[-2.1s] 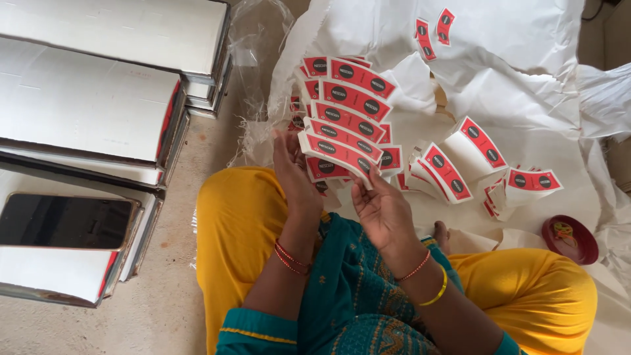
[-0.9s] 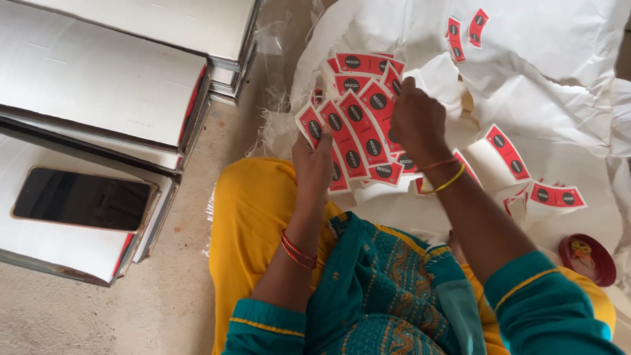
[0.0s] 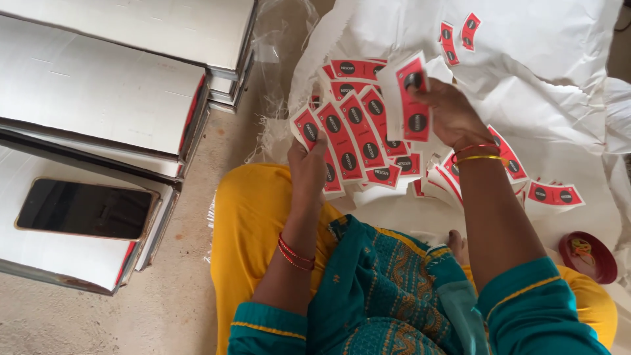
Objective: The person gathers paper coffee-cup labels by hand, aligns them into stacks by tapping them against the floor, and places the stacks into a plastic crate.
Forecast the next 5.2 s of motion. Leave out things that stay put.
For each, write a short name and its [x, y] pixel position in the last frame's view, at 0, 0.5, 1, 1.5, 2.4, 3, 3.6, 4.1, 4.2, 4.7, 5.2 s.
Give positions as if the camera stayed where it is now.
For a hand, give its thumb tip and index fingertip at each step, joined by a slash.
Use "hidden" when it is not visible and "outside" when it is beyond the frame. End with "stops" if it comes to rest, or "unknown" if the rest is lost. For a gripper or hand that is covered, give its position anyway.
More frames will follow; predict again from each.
fanned bunch of red Nescafe cup labels: [340, 141] [359, 149] [365, 147] [352, 143] [355, 136] [378, 147] [398, 171] [407, 164] [404, 163] [401, 160] [410, 186]
small stack of red Nescafe cup labels: [411, 99] [389, 114] [427, 116] [530, 141] [522, 146] stops
left hand: [321, 134]/[324, 125] [343, 137]/[344, 132] [345, 141]/[340, 132] [332, 135]/[327, 125] [342, 134]/[337, 126] [360, 130]/[363, 120] [377, 138]/[383, 126] [381, 136]/[393, 127] [380, 137]/[392, 128] [379, 136]/[365, 150] [378, 126]/[396, 129]
right hand: [413, 89]/[409, 85] [380, 116]/[383, 105] [425, 99]/[426, 99] [520, 126]/[521, 123] [373, 122]/[375, 112] [425, 111]/[403, 111] [439, 128]/[408, 123] [434, 146]/[437, 124] [420, 151]/[431, 123] [446, 132]/[437, 127] [433, 141]/[416, 135]

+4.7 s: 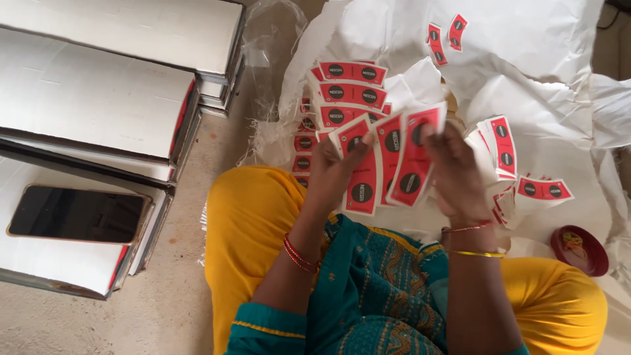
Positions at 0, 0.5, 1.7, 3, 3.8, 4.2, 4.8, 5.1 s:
fanned bunch of red Nescafe cup labels: [386, 160] [394, 185] [576, 195] [551, 188] stops
fanned bunch of red Nescafe cup labels: [343, 115] [343, 115] [343, 115] [343, 115] [361, 110] [359, 112] [364, 126] [343, 131]
left hand: [367, 138]/[354, 151] [366, 127]/[383, 131] [342, 132]/[345, 131] [314, 123]/[317, 123] [354, 132]/[323, 128] [353, 130]/[323, 128] [304, 145]/[304, 137] [314, 151]/[286, 141]
right hand: [432, 133]/[423, 129] [418, 142]/[403, 137] [591, 194]/[590, 189] [581, 203]/[588, 216] [413, 146]/[413, 145] [409, 141]/[407, 142] [373, 176]/[367, 170] [353, 213]/[352, 197]

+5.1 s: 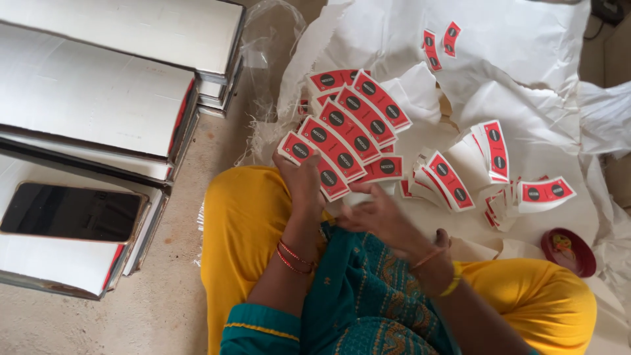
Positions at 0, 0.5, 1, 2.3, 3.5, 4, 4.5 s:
small stack of red Nescafe cup labels: hidden [388, 111] [391, 110] [374, 97] [370, 94] [400, 100] [394, 103]
left hand: [317, 150]/[289, 139] [315, 149]/[291, 133] [315, 142]/[293, 132] [317, 143]/[308, 135] [317, 143]/[305, 132] [320, 141]/[312, 132] [318, 143]/[306, 136]
right hand: [354, 212]/[353, 196] [395, 111]/[399, 108] [382, 90]/[378, 82] [374, 104]/[388, 88] [363, 103]/[375, 95] [379, 82]/[384, 92] [381, 92]/[396, 82]

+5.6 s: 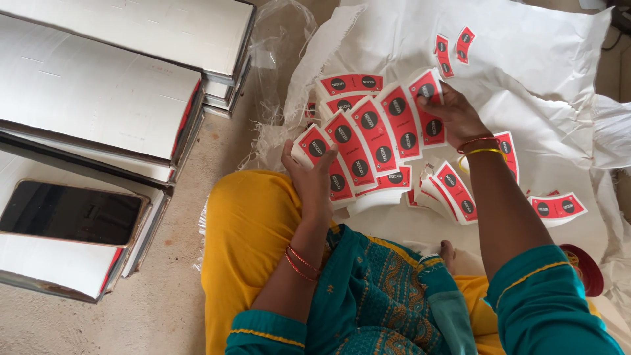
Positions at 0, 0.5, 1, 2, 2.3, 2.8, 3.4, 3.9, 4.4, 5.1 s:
small stack of red Nescafe cup labels: [430, 108] [436, 107] [389, 101] [489, 98] [446, 128] [553, 187] [556, 262] [557, 256] [538, 238] [456, 117]
left hand: [334, 149]/[290, 140] [334, 142]/[301, 133] [338, 151]/[308, 139] [331, 157]/[306, 146] [334, 153]/[307, 140] [332, 156]/[304, 142] [334, 162]/[311, 144] [330, 161]/[304, 145] [329, 159]/[301, 146] [329, 147]/[298, 138]
right hand: [420, 100]/[416, 88] [429, 98]/[423, 87] [380, 105]/[394, 90] [490, 74]/[489, 84] [456, 103]/[454, 106] [562, 168]/[562, 160] [592, 233]/[577, 232] [600, 238]/[581, 237] [561, 210]/[544, 212] [487, 84]/[470, 100]

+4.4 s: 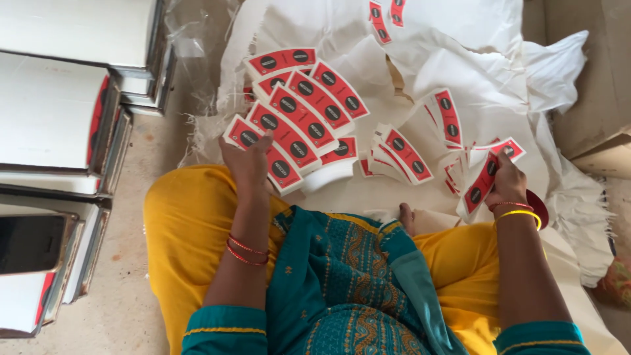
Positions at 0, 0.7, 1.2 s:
fanned bunch of red Nescafe cup labels: [298, 124] [294, 113] [292, 106]
small stack of red Nescafe cup labels: [488, 178] [400, 74] [383, 92]
left hand: [269, 132]/[238, 124] [266, 120]/[234, 115] [262, 115]/[240, 110]
right hand: [504, 148]/[491, 152] [423, 35]/[411, 55] [399, 73]/[392, 84]

